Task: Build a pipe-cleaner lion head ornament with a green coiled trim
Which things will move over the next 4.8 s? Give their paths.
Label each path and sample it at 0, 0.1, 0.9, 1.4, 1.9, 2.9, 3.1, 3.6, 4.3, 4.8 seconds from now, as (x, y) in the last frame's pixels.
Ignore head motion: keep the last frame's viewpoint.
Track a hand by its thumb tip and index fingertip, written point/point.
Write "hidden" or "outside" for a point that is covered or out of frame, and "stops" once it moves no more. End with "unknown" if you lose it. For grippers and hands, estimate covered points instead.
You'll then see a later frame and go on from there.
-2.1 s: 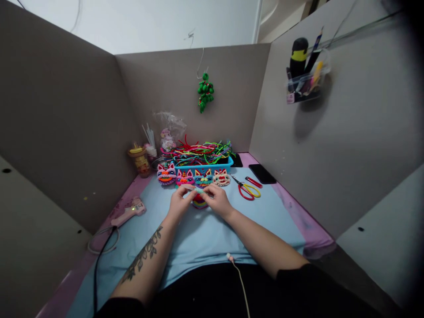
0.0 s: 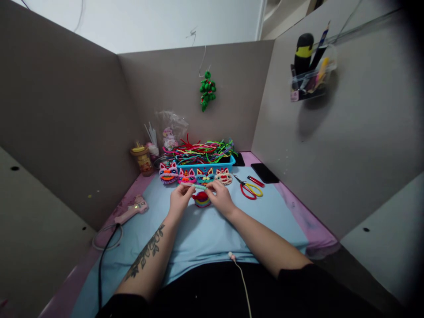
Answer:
left hand: (195, 188)/(193, 187) (195, 188)/(194, 187) (192, 185)/(193, 186) (195, 190)/(193, 188) (195, 189)/(193, 188) (189, 183)/(191, 191) (189, 183)/(190, 191) (192, 186)/(190, 192) (192, 187)/(192, 185) (188, 184)/(188, 179)

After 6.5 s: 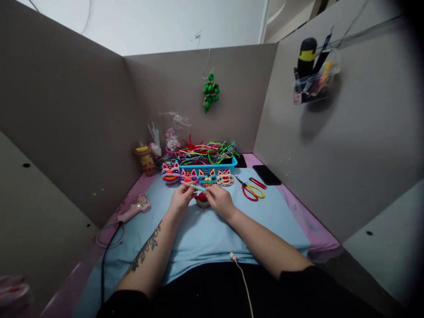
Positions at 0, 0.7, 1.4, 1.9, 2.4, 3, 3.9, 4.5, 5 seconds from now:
mint green pipe cleaner: (197, 187) (198, 187) (198, 188) (199, 187) (197, 189) (196, 189) (193, 188) (187, 185) (186, 184)
left hand: (194, 187)/(195, 184) (194, 187)/(194, 183) (198, 189)/(198, 186) (198, 191)/(195, 182) (200, 192)/(200, 188) (199, 192)/(200, 187) (202, 193)/(202, 188) (187, 183)/(185, 177) (193, 186)/(189, 179)

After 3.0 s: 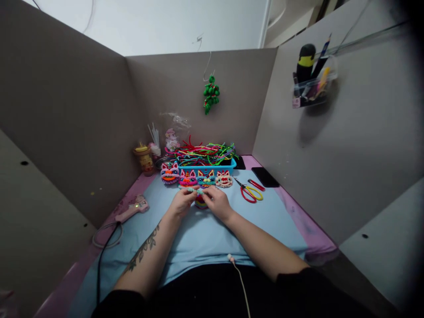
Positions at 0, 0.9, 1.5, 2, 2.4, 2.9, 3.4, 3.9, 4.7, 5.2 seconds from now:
mint green pipe cleaner: (195, 190) (192, 189) (186, 185) (185, 184) (182, 187) (177, 197) (168, 194) (178, 190) (199, 205) (199, 197)
thin white rod: (196, 190) (195, 190) (194, 189) (195, 189) (193, 193) (188, 201) (190, 198) (240, 171) hidden hidden
left hand: (198, 193)/(199, 188) (201, 194)/(201, 189) (187, 183)/(184, 178) (192, 186)/(188, 179) (171, 179)/(178, 179) (157, 187)/(166, 193) (149, 188)/(155, 192) (176, 185)/(177, 179) (202, 203)/(199, 181) (197, 191)/(196, 179)
right hand: (204, 195)/(201, 194) (203, 196)/(201, 197) (204, 195)/(201, 194) (204, 195)/(202, 196) (201, 198)/(201, 198) (195, 207)/(197, 206) (203, 203)/(204, 206) (247, 174)/(245, 170) (208, 195)/(203, 190) (209, 194)/(209, 196)

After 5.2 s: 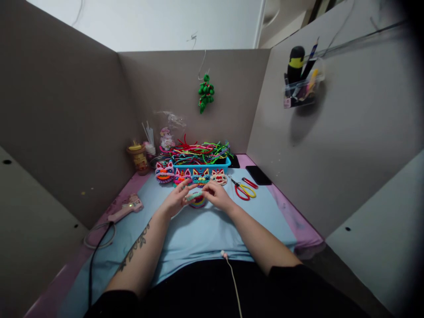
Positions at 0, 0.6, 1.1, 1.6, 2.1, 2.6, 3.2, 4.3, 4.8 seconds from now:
mint green pipe cleaner: (193, 196) (198, 190) (197, 194) (199, 194) (201, 193) (202, 191) (202, 193) (197, 192) (197, 195)
left hand: (191, 190)/(191, 178) (195, 194)/(194, 187) (198, 198)/(200, 192) (197, 195)/(199, 193) stops

